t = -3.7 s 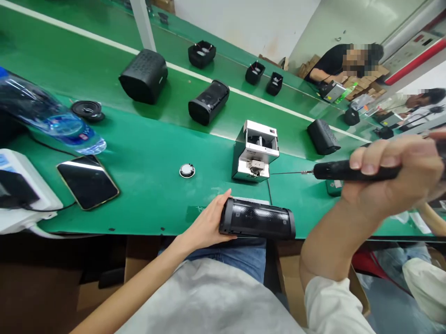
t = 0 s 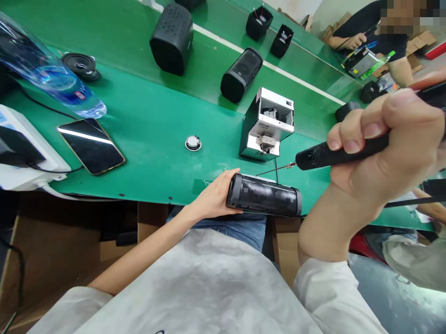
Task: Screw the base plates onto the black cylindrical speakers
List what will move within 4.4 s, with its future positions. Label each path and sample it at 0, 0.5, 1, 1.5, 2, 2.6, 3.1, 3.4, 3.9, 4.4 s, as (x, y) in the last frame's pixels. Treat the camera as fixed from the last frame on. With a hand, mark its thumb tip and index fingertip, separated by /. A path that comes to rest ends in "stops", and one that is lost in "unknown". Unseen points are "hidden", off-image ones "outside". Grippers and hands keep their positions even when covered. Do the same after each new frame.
black electric screwdriver: (376, 139) (406, 97) (396, 81) (381, 136) (366, 145) (340, 151) (354, 145) (405, 138) (384, 74) (396, 71)
right hand: (399, 112)/(424, 97) (425, 58)/(438, 62) (356, 53)/(367, 72) (378, 96)/(410, 95) (348, 119)/(377, 119) (299, 145)/(324, 141) (294, 146)/(314, 146) (344, 125)/(368, 113) (349, 57)/(355, 75) (362, 47)/(353, 75)

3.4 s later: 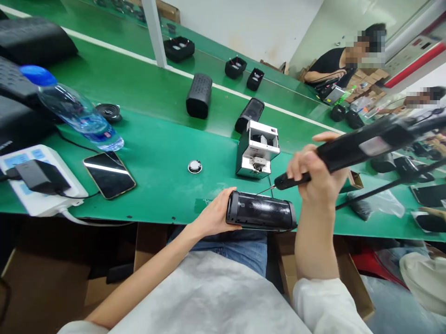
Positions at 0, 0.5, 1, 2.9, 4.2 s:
black electric screwdriver: (338, 156) (327, 114) (332, 113) (350, 161) (380, 159)
right hand: (301, 149)/(316, 141) (302, 106)/(311, 114) (306, 102)/(309, 114) (319, 162)/(314, 156) (365, 143)/(382, 140)

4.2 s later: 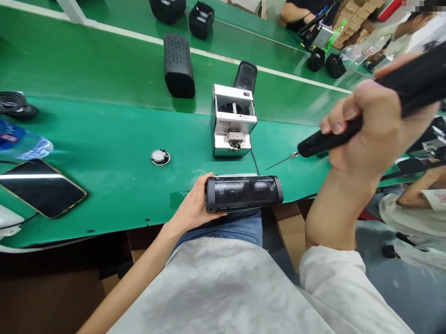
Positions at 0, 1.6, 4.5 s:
black electric screwdriver: (376, 107) (376, 116) (333, 85)
right hand: (356, 86)/(382, 76) (277, 106)/(288, 98) (325, 47)/(353, 40)

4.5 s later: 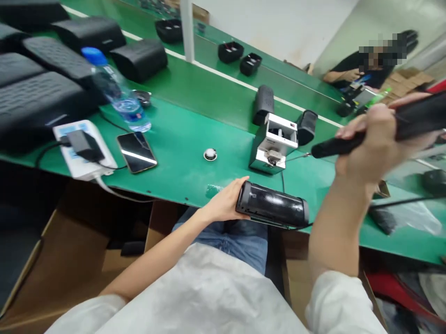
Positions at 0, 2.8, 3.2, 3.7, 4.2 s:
black electric screwdriver: (383, 128) (401, 148) (365, 105) (417, 222) (438, 264)
right hand: (380, 104)/(403, 103) (414, 81)/(413, 110) (323, 95)/(342, 100) (406, 188)/(432, 201) (430, 234)/outside

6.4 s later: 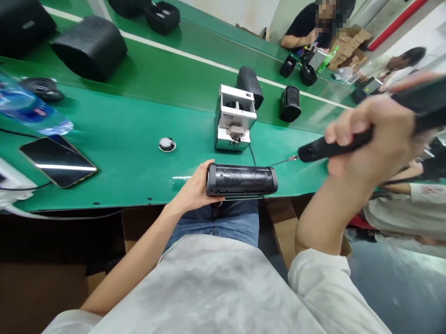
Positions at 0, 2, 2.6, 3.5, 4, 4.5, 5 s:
black electric screwdriver: (376, 125) (348, 197) (277, 182) (274, 180) (272, 179) (301, 191) (365, 198)
black cylindrical speaker: (242, 181) (187, 172) (191, 61) (209, 74) stops
black cylindrical speaker: (89, 48) (89, 48) (89, 48) (139, 22) (191, 83) (247, 149) (241, 175)
left hand: (223, 198)/(216, 161) (174, 198)/(145, 160) (192, 85)/(166, 66) (136, 35)/(121, 52) unknown
right hand: (364, 104)/(392, 92) (390, 176)/(374, 179) (282, 169)/(275, 171) (278, 166)/(273, 168) (277, 163)/(269, 163) (305, 180)/(295, 178) (405, 191)/(400, 195)

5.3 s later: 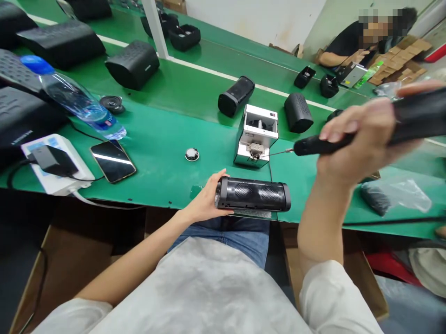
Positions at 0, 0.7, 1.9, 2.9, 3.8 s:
black electric screwdriver: (373, 128) (312, 106) (314, 100) (256, 127) (255, 115)
right hand: (377, 104)/(405, 100) (307, 84)/(309, 79) (304, 87)/(309, 83) (247, 94)/(253, 91) (225, 125)/(236, 119)

